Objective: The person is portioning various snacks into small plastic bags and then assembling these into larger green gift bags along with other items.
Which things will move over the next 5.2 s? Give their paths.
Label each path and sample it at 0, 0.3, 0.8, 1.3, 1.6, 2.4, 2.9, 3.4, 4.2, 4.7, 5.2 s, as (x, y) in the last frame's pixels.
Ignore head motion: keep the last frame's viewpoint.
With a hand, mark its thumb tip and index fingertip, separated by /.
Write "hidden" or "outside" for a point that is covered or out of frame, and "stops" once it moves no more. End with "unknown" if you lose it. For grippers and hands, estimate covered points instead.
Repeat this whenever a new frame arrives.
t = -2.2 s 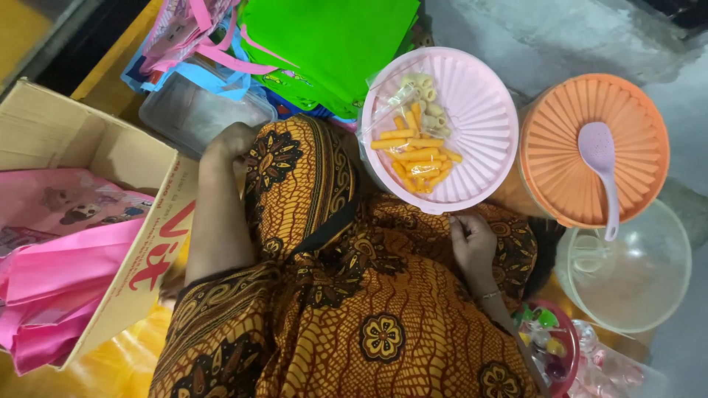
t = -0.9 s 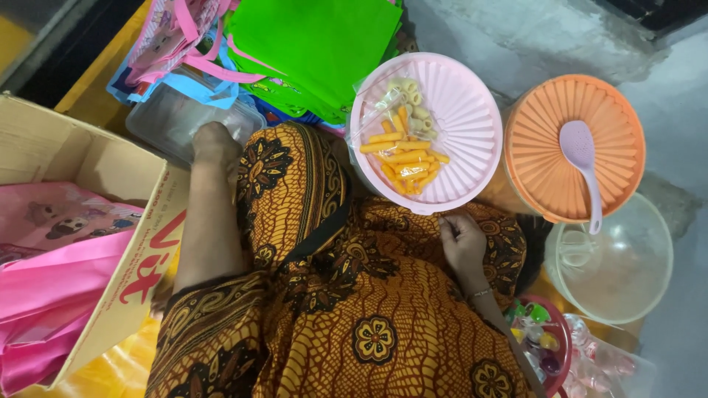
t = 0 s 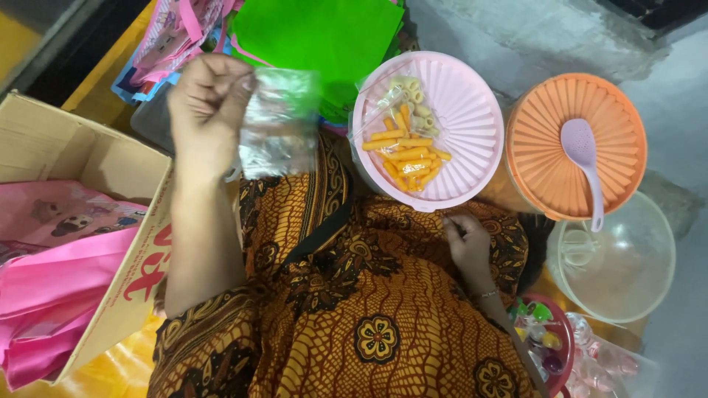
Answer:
small clear plastic bag: (279, 124) (372, 141) (486, 190) (514, 258) (531, 241) (493, 261) (504, 269) (518, 277) (500, 271) (490, 264) (479, 265)
clear plastic bowl: (612, 258) (612, 258) (612, 258) (612, 258) (612, 258) (612, 258) (612, 258) (612, 258) (612, 258) (695, 254) outside
left hand: (250, 81)/(249, 72) (344, 99)/(349, 78) (454, 148)/(451, 117) (497, 270)/(498, 258) (513, 245)/(514, 237) (488, 260)/(498, 253) (512, 266)/(503, 262) (510, 284)/(505, 260) (493, 279)/(519, 252) (482, 273)/(505, 248) (473, 276)/(492, 249)
right hand: (445, 225)/(445, 223) (473, 223)/(471, 221) (500, 213)/(493, 216) (512, 270)/(528, 267) (549, 242)/(593, 240) (534, 263)/(567, 259) (538, 276)/(555, 272) (542, 285)/(539, 278) (608, 296)/(580, 287) (598, 274)/(618, 271) (550, 315)/(563, 308)

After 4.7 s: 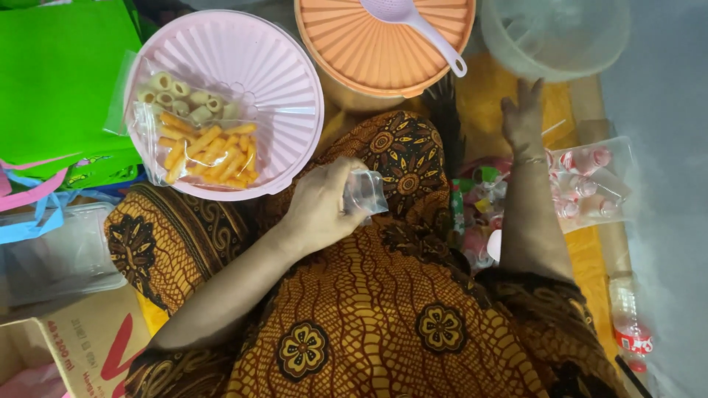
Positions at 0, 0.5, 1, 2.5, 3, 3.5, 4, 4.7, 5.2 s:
small clear plastic bag: (365, 193) (361, 199) (357, 196) (349, 200) (354, 198) (359, 196) (358, 197) (368, 188) (403, 157)
clear plastic bowl: (555, 20) (545, 10) stops
red basket of jelly cups: (483, 212) (483, 215) (491, 193) (488, 147) stops
pale lilac rice spoon: (496, 245) (496, 245) (496, 245) (496, 245) (494, 173) (536, 165) (506, 165) (517, 153) (524, 159)
green candy tube: (458, 208) (458, 208) (458, 208) (414, 150) (417, 155) stops
scoopful of mini jelly cups: hidden hidden hidden hidden hidden hidden (500, 160) (515, 141) (523, 142)
left hand: (367, 205)/(362, 170) (366, 211)/(360, 177) (360, 211)/(354, 177) (354, 216)/(351, 183) (361, 212)/(357, 178) (365, 213)/(361, 177) (363, 211)/(360, 178) (372, 202)/(371, 167) (398, 168)/(393, 137)
right hand: (503, 100)/(520, 81) (493, 164)/(500, 149) (509, 151)/(516, 142) (400, 173)/(418, 139) (495, 192)/(507, 194) (550, 182)/(555, 182) (516, 169)/(515, 167) (531, 159)/(530, 155) (553, 161)/(541, 155)

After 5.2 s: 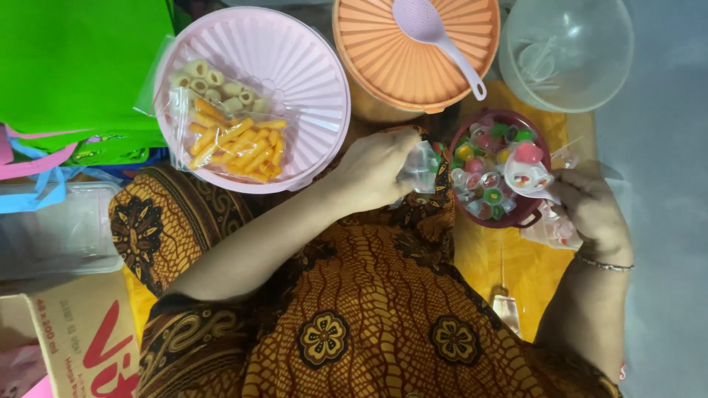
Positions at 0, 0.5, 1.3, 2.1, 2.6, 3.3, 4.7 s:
small clear plastic bag: (418, 169) (398, 173) (401, 155) (321, 97) (306, 98) (314, 101) (312, 108)
pale lilac rice spoon: (532, 181) (445, 159) (416, 143) (356, 53) (319, 68) (327, 59) (321, 83)
scoopful of mini jelly cups: (528, 168) (436, 153) (406, 140) (317, 93) (304, 94) (314, 97) (311, 107)
left hand: (412, 179)/(411, 149) (397, 187)/(396, 146) (407, 189)/(398, 130) (346, 110)/(314, 70) (328, 103)/(304, 76) (310, 102)/(303, 70) (301, 108)/(299, 93)
right hand: (555, 188)/(544, 181) (474, 154)/(465, 155) (449, 121)/(463, 129) (396, 72)/(400, 45) (330, 99)/(329, 93) (326, 92)/(332, 83) (341, 104)/(333, 101)

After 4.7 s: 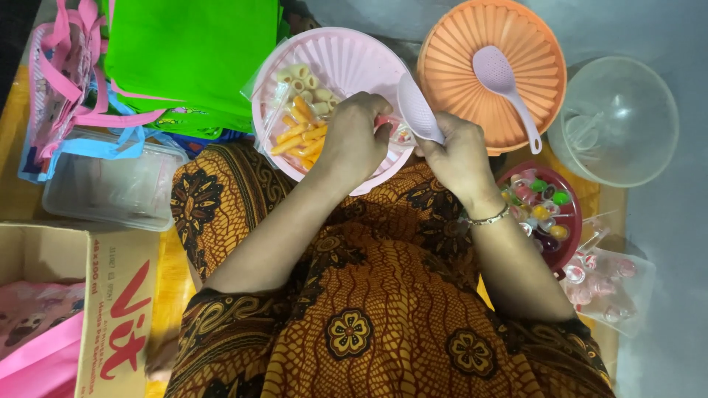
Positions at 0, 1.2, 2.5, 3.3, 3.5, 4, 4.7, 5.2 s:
small clear plastic bag: (396, 130) (401, 135) (429, 159) (405, 149) (403, 142) (398, 142) (407, 136) (399, 129)
pale lilac rice spoon: (420, 113) (444, 119) (495, 158) (582, 212) (548, 237) (522, 242) (565, 229) (499, 165)
scoopful of mini jelly cups: (395, 129) (394, 133) (422, 168) (394, 150) hidden hidden hidden (382, 137)
pink mini jelly cup: hidden hidden hidden hidden hidden (509, 230) (568, 222) (504, 159)
left hand: (385, 128)/(389, 115) (409, 125)/(407, 104) (411, 189)/(419, 126) (411, 157)/(408, 116) (412, 150)/(399, 102) (417, 146)/(392, 92) (428, 143)/(393, 100) (386, 158)/(380, 72)
right hand: (424, 133)/(416, 129) (422, 140)/(422, 139) (461, 161)/(470, 157) (597, 237)/(599, 225) (565, 253)/(571, 246) (537, 254)/(534, 245) (586, 238)/(577, 226) (529, 172)/(516, 159)

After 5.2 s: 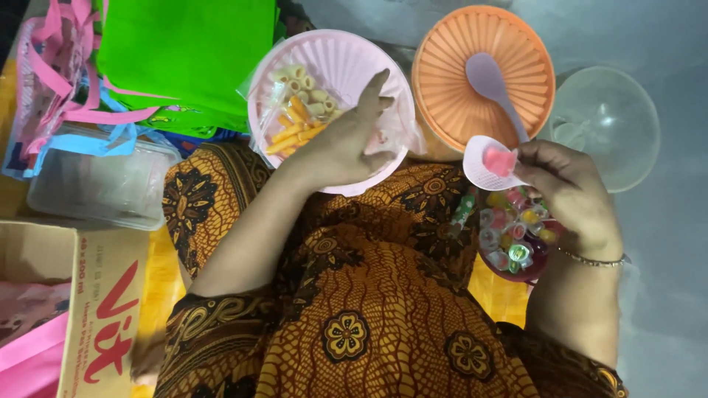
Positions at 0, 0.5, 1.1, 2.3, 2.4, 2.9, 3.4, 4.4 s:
small clear plastic bag: (398, 130) (399, 113) (400, 109) (396, 88) (396, 86) (397, 110) (393, 105) (385, 93)
pale lilac rice spoon: (494, 167) (490, 159) (477, 147) (476, 143) (475, 144) (473, 142) (462, 128) (436, 92)
pink mini jelly cup: (499, 161) (495, 153) (480, 140) (477, 136) (476, 137) (475, 134) (466, 122) (440, 86)
left hand: (385, 158)/(380, 75) (398, 115)/(399, 100) (397, 106)/(389, 109) (375, 100)/(372, 103) (377, 99)/(377, 97) (376, 112)/(387, 104) (406, 120)/(383, 97) (385, 110)/(387, 74)
right hand: (523, 174)/(511, 161) (518, 166)/(505, 154) (506, 150)/(494, 141) (502, 145)/(492, 142) (501, 146)/(491, 140) (503, 143)/(490, 137) (495, 132)/(482, 122) (473, 92)/(461, 80)

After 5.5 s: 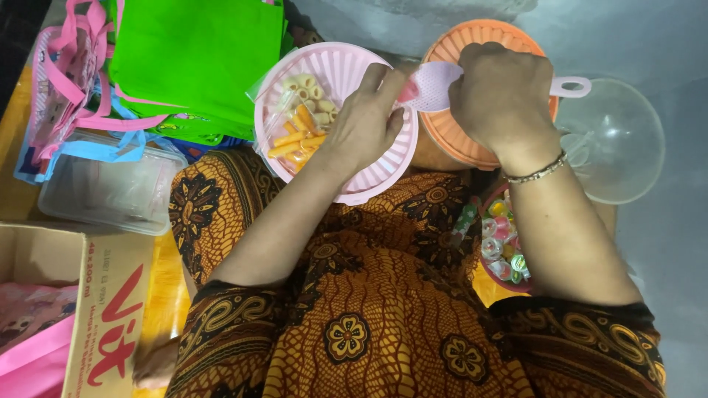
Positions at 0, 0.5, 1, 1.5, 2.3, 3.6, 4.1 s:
small clear plastic bag: (400, 91) (390, 94) (390, 106) (397, 108) (393, 111) (389, 120) (388, 115)
pale lilac rice spoon: (445, 86) (447, 66) (414, 72) (417, 75) (412, 77) (408, 81) (420, 89)
pink mini jelly cup: (407, 91) (393, 90) (395, 99) (402, 98) (395, 110) hidden hidden
left hand: (390, 112)/(411, 75) (389, 114)/(396, 85) (387, 119)/(392, 88) (390, 119)/(385, 103) (387, 117)/(378, 115) (373, 104)/(374, 97) (394, 129)/(391, 73)
right hand: (467, 80)/(475, 76) (470, 66)/(485, 59) (398, 107)/(397, 99) (397, 109)/(406, 101) (394, 111)/(405, 101) (405, 103)/(408, 86) (411, 111)/(408, 115)

